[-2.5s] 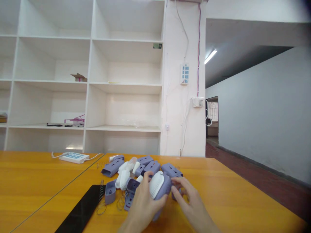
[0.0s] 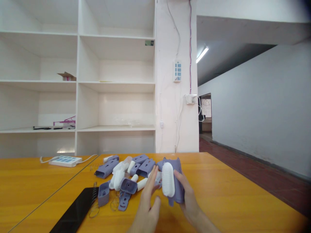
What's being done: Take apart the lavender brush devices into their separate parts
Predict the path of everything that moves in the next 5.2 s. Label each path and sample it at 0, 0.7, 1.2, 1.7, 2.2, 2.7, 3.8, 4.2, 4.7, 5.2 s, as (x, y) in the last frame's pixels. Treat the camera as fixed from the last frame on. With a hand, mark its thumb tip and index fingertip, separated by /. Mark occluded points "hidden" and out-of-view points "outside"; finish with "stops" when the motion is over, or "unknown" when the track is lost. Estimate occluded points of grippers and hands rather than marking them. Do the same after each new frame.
lavender brush body shell: (174, 181) (168, 190) (167, 189) (167, 190) (167, 189) (176, 181) (193, 187) stops
white oval brush head: (168, 179) (160, 200) (160, 204) (159, 203) (158, 204) (162, 202) (162, 205) hidden hidden hidden
left hand: (160, 193)/(158, 170) (159, 184)/(172, 184) (158, 185)/(173, 186) (156, 185)/(173, 197) (157, 184)/(169, 196) (158, 180)/(162, 181) (166, 213)/(167, 202) (167, 203)/(167, 183) (165, 208)/(167, 189) (165, 207)/(168, 189)
right hand: (175, 170)/(168, 167) (163, 189)/(165, 171) (161, 193)/(163, 172) (160, 197)/(164, 173) (160, 194)/(165, 172) (168, 175)/(170, 162) (197, 170)/(197, 169) (177, 174)/(174, 175) (166, 183)/(164, 190) (165, 186)/(164, 193)

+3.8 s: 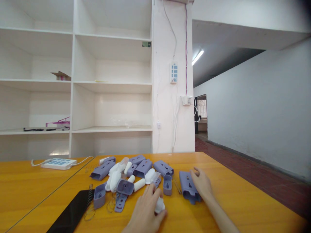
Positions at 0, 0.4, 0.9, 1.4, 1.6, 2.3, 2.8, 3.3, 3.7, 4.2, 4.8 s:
white oval brush head: (159, 205) hidden hidden hidden hidden hidden hidden hidden hidden (148, 183) (148, 186)
metal coil spring: (177, 186) (177, 186) (177, 186) (177, 186) (177, 186) (177, 186) (177, 186) (177, 186) (177, 186) (176, 173) (176, 161)
left hand: (162, 212)/(163, 201) (163, 203)/(163, 183) (161, 208)/(163, 189) (161, 207)/(164, 189) (162, 207)/(164, 189) (161, 206)/(163, 189) (149, 201)/(155, 187) (141, 199)/(151, 182) (148, 200)/(157, 184) (148, 194)/(154, 182) (149, 194)/(154, 183)
right hand: (192, 169)/(193, 169) (173, 174)/(171, 175) (162, 183)/(160, 190) (161, 186)/(160, 193) (161, 186)/(160, 193) (161, 186)/(160, 193) (175, 171)/(173, 173) (185, 171)/(184, 175) (177, 171)/(176, 174) (173, 178)/(171, 180) (179, 167)/(177, 164)

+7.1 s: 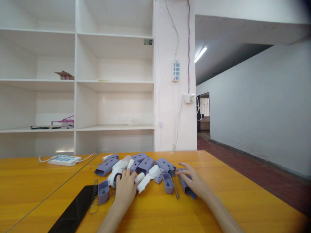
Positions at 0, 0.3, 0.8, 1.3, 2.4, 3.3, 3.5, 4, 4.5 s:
lavender brush body shell: (187, 183) (187, 182) (187, 183) (195, 179) (174, 187) (165, 187) (164, 188) stops
white roller: (139, 178) (138, 173) (142, 163) (169, 201) (164, 204) (152, 181) stops
lavender end cap with hole: (118, 179) (118, 178) (140, 202) (134, 188) stops
left hand: (135, 180)/(137, 177) (134, 177)/(136, 174) (139, 170)/(140, 159) (164, 209)/(172, 198) (166, 211)/(168, 201) (156, 177)/(155, 179) (156, 178)/(155, 179) (156, 177)/(153, 183) (156, 177)/(154, 183)
right hand: (182, 174)/(177, 175) (186, 171)/(179, 174) (184, 169)/(182, 168) (189, 182)/(189, 174) (166, 186)/(166, 165) (161, 199)/(159, 171) (161, 200)/(158, 174) stops

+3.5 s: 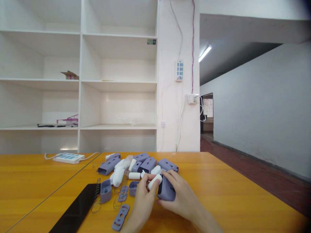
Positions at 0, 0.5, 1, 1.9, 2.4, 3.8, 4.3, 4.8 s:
lavender brush body shell: (167, 190) (166, 191) (165, 191) (162, 194) (179, 200) (172, 201) (172, 200) (171, 198)
white roller: (155, 182) (155, 183) (156, 183) (155, 187) (164, 180) (157, 186) (157, 191) (157, 188)
left hand: (159, 179)/(157, 180) (159, 178)/(156, 184) (159, 178)/(157, 184) (159, 180)/(155, 182) (163, 189)/(163, 175) (161, 183)/(164, 189) (162, 185)/(166, 192) (160, 187)/(163, 181)
right hand: (164, 202)/(161, 175) (163, 204)/(160, 175) (162, 203)/(160, 174) (158, 207)/(156, 176) (165, 190)/(162, 174) (160, 189)/(167, 189) (161, 191)/(167, 189) (160, 197)/(164, 186)

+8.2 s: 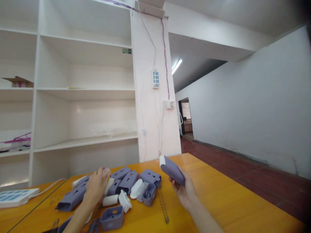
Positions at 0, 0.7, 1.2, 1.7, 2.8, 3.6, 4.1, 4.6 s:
lavender brush body shell: (173, 171) (149, 193) (146, 199) (145, 201) (147, 217) (138, 198) stops
white roller: (162, 161) (131, 199) (129, 207) (127, 210) hidden hidden hidden hidden
clear plastic cap: (106, 173) (127, 202) (126, 209) (125, 213) hidden hidden (136, 221) (136, 221)
left hand: (106, 173)/(107, 170) (128, 196)/(123, 194) (129, 204)/(127, 195) (130, 206)/(128, 197) outside/(147, 213) (135, 225)/(134, 200) (128, 203)/(122, 184) (97, 220)/(85, 230)
right hand: (176, 167)/(174, 170) (153, 180)/(156, 179) (150, 185)/(154, 182) (148, 190)/(152, 184) (140, 211)/(144, 187) (144, 211)/(146, 177) (147, 193)/(152, 172) (151, 188)/(149, 181)

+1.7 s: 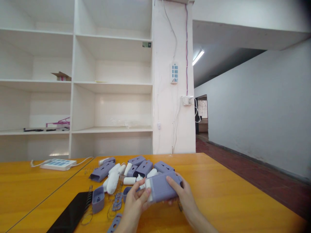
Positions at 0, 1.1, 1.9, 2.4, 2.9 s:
lavender brush body shell: (165, 186) (167, 198) (157, 183) stops
clear plastic cap: (147, 191) hidden hidden (157, 199) (157, 199)
left hand: (152, 186)/(148, 179) (170, 224)/(165, 197) (154, 204)/(152, 184) (149, 184)/(143, 168) (123, 192)/(115, 196)
right hand: (168, 177)/(170, 174) (160, 192)/(163, 174) (162, 194)/(164, 167) (165, 179)/(170, 163) (170, 176)/(169, 169)

